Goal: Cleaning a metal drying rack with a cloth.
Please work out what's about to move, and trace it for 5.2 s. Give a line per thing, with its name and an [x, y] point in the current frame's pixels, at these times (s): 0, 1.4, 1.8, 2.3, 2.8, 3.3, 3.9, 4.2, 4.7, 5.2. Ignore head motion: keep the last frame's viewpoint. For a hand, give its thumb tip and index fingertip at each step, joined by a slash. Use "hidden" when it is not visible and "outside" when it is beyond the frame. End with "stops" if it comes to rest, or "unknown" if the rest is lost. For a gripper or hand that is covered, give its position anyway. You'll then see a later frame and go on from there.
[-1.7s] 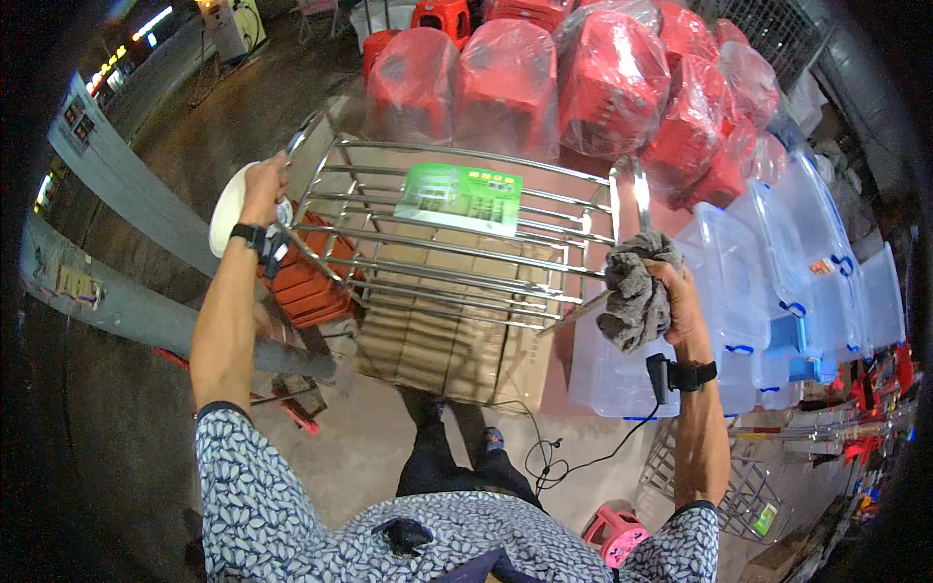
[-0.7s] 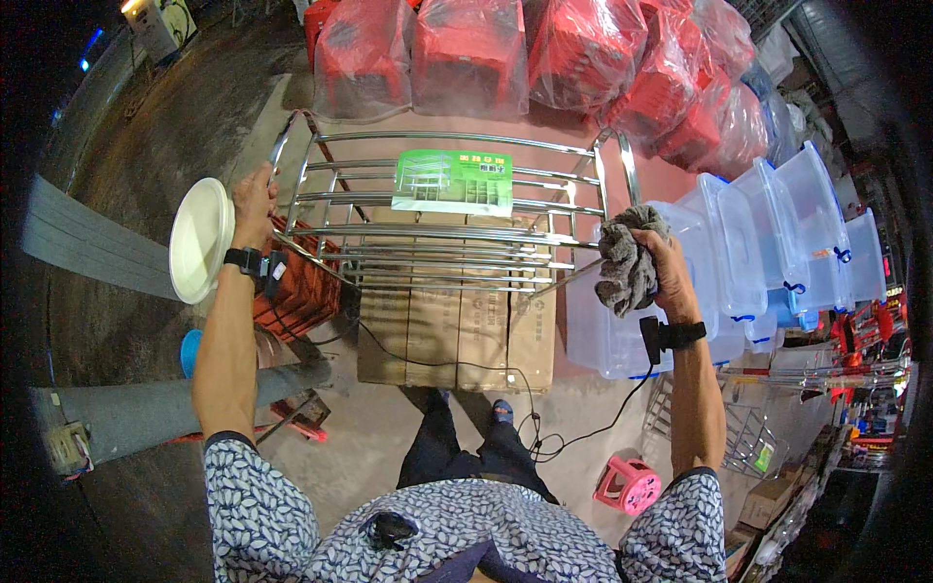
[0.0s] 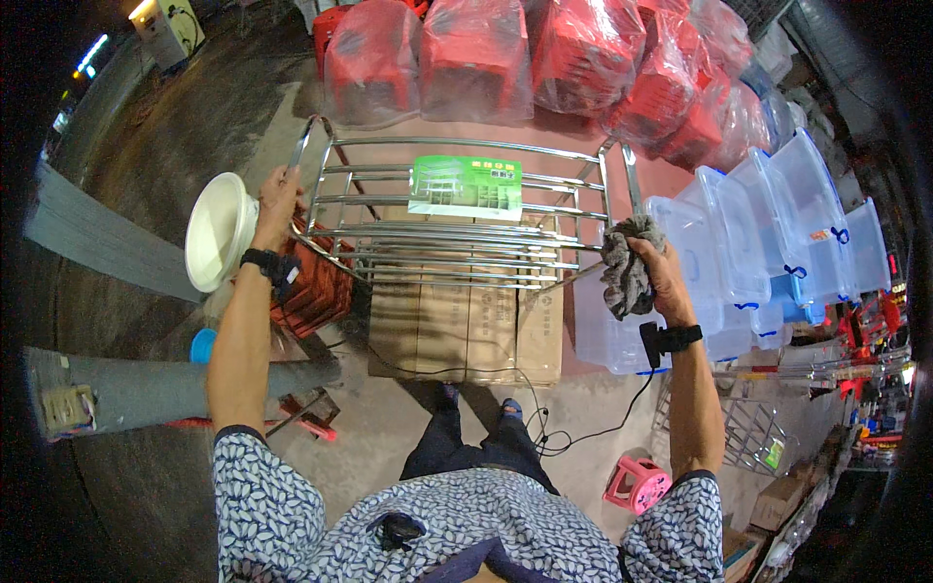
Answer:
chrome rack with green label: [455, 216] [479, 246] [479, 246] [505, 241] [484, 231] [466, 245] stops
grey cloth: [628, 268] [652, 336] [639, 449] [630, 517] [614, 511] [621, 497] [596, 491] [515, 505] [382, 512] [313, 500]
left hand: [295, 161]/[299, 168] [276, 199]/[274, 197] [421, 362]/[423, 360] [600, 214]/[571, 214] [572, 181]/[555, 196] [571, 238]/[553, 246] [377, 559]/[383, 560] outside outside outside/[263, 581]
right hand: [634, 237]/[625, 231] [652, 297]/[644, 287] [654, 439]/[645, 433] [651, 506]/[643, 501] [630, 497]/[622, 493] [635, 483]/[627, 478] [602, 464]/[585, 470] [515, 480]/[502, 479] [359, 494]/[361, 493] [294, 483]/[296, 479]

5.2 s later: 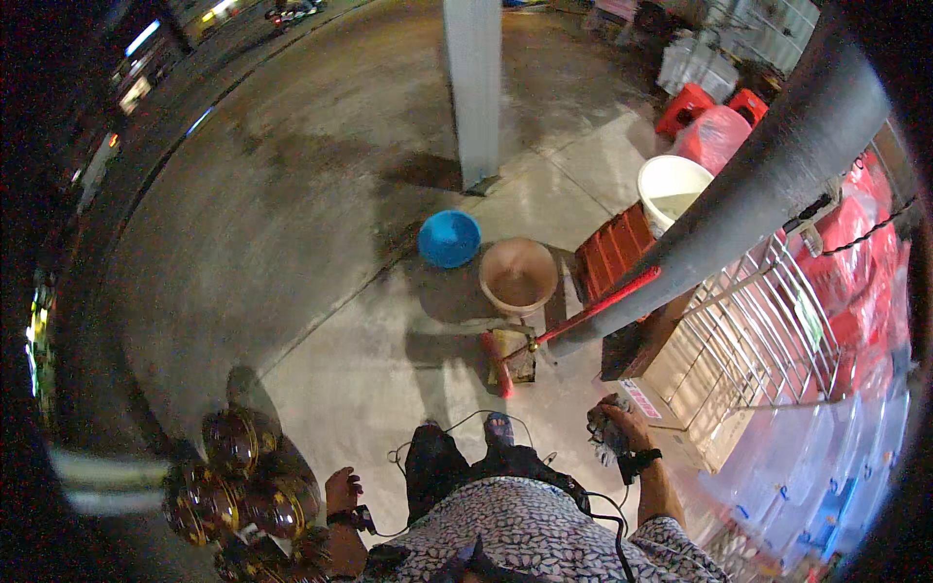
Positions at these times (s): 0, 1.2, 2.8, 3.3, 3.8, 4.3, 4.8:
grey cloth: [606, 429] [478, 332] hidden hidden hidden hidden hidden
stack of brown planters topped with a white pot: [630, 240] [630, 240] [630, 286] [641, 293] [638, 293] [631, 283] [624, 291]
left hand: [343, 465]/[349, 464] [393, 194]/[394, 203] [600, 233]/[589, 245] [605, 247]/[590, 261] [595, 246]/[580, 258] [599, 234]/[585, 247] [594, 237]/[582, 249]
right hand: [608, 404]/[602, 403] [514, 319]/[501, 312] unknown

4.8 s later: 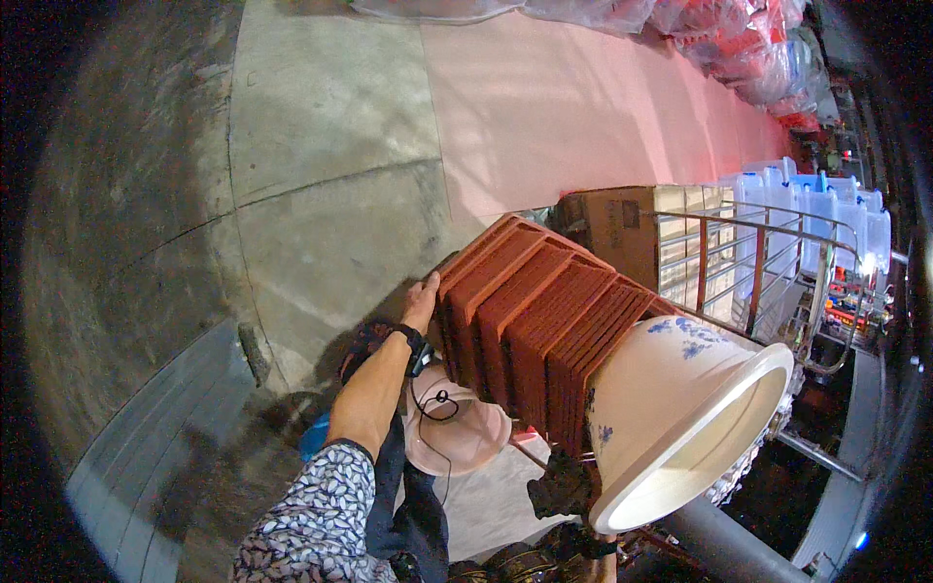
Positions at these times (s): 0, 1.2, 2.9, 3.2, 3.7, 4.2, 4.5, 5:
grey cloth: hidden [557, 520] [633, 557] [670, 525] [711, 477] [739, 418] [740, 389] [738, 388]
stack of brown planters topped with a white pot: [571, 343] [569, 298] stops
left hand: [440, 273]/[435, 285] [419, 327]/[418, 323] [631, 511]/[624, 511] [642, 501]/[636, 498] [698, 434]/[689, 428] [712, 410]/[701, 404] [687, 424]/[679, 421] [700, 397]/[688, 391]

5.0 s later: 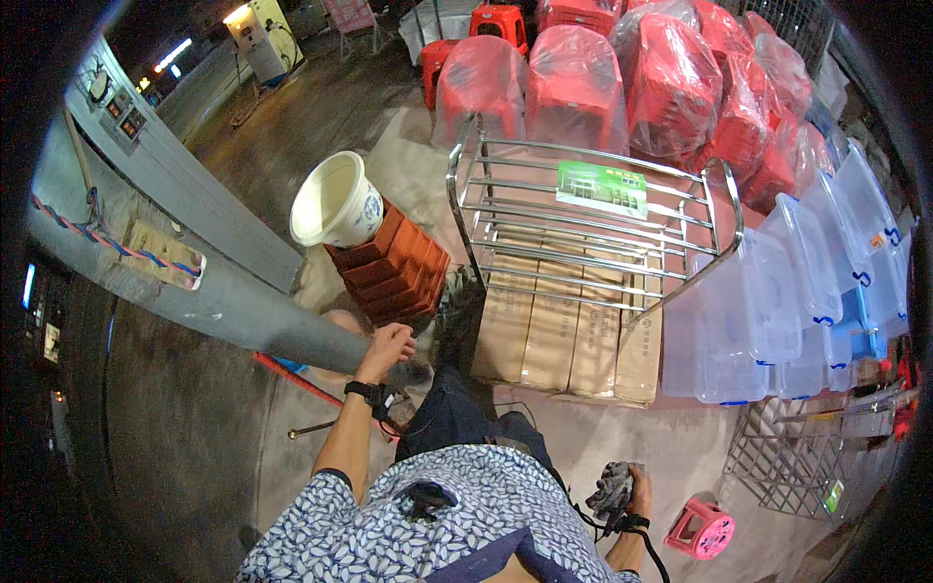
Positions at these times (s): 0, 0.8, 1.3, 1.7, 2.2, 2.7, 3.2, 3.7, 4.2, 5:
grey cloth: [611, 491] [618, 484] [599, 538] [594, 551] [564, 521] [555, 538] [562, 573] [553, 573] outside [589, 561]
left hand: [404, 326]/[409, 331] [403, 339]/[410, 344] [415, 309]/[416, 312] [375, 263]/[376, 261] [369, 253]/[368, 252] [394, 265]/[390, 260] [417, 387]/[416, 391] [409, 384]/[408, 389] [401, 440]/[404, 444] [386, 461]/[391, 464]
right hand: [631, 462]/[620, 463] [635, 453]/[623, 455] [622, 509]/[609, 510] [611, 517]/[596, 520] [587, 490]/[580, 493] [579, 516]/[574, 516] [583, 558]/[586, 556] [571, 563]/[582, 553] [583, 567]/[590, 557] [602, 537]/[599, 535]

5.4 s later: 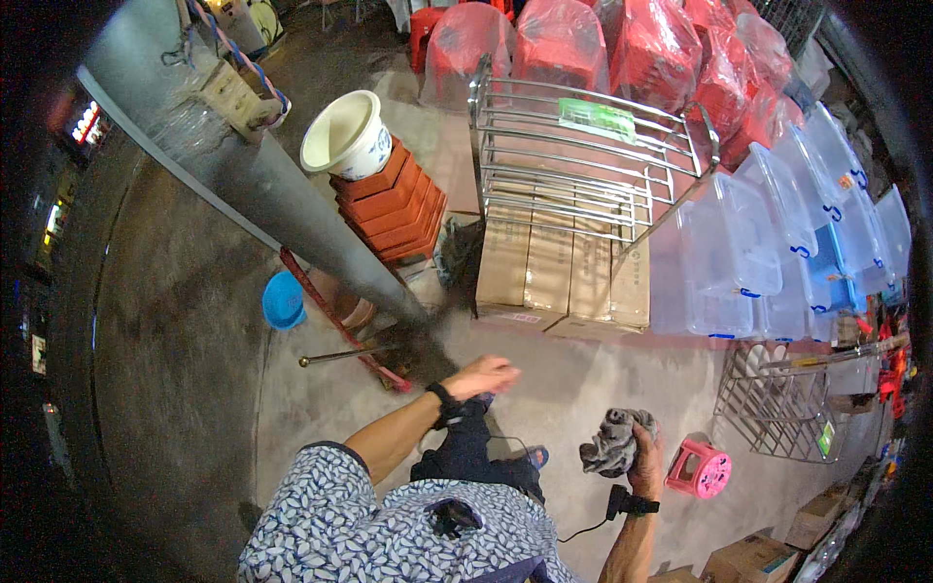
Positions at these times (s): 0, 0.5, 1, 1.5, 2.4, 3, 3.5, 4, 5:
grey cloth: [612, 442] [643, 490] [662, 494] [714, 496] [762, 477] [816, 403] [813, 400] [784, 406] [653, 446]
chrome rack with green and yellow label: [776, 408] [776, 408] [776, 408] [776, 408] [776, 408] [788, 421] [781, 422] [745, 397] [658, 395]
left hand: [520, 371]/[515, 380] [654, 473]/[651, 468] [683, 466]/[677, 471] [725, 491]/[723, 468] [767, 478]/[767, 469] [822, 392]/[820, 398] [819, 391]/[816, 393] [790, 396]/[786, 394] [665, 447]/[645, 430]
right hand: [637, 426]/[634, 414] [674, 481]/[670, 467] [683, 483]/[677, 471] [730, 493]/[729, 485] [772, 505]/[763, 491] [764, 514]/[756, 512] [733, 540]/[727, 539] [772, 482]/[770, 480] [793, 373]/[795, 381]

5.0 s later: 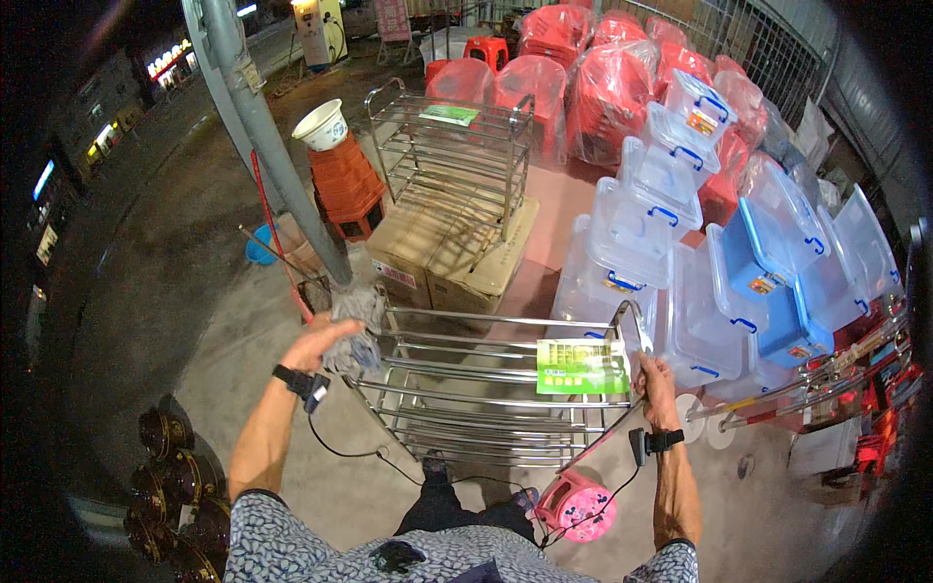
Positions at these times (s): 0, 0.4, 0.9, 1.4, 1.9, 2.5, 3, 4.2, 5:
grey cloth: [354, 329] [266, 192] [273, 109] [303, 99] [311, 96] [332, 108] [330, 98] [330, 109] [329, 107]
chrome rack with green and yellow label: [496, 386] [454, 278] [420, 174] [428, 172] [438, 179] [446, 190] [448, 186] [453, 195] [460, 196]
left hand: [355, 325]/[359, 318] [266, 172]/[278, 173] [278, 88]/[270, 92] [306, 84]/[302, 91] [312, 85]/[310, 89] [331, 99]/[330, 90] [330, 92]/[336, 85] [332, 104]/[335, 99] [331, 99]/[333, 96]
right hand: [642, 353]/[649, 367] [650, 230]/[653, 256] [580, 112]/[573, 124] [537, 91]/[532, 103] [555, 91]/[552, 101] [572, 118]/[567, 136] [577, 120]/[572, 138] [576, 126]/[572, 136] [590, 129]/[589, 137]

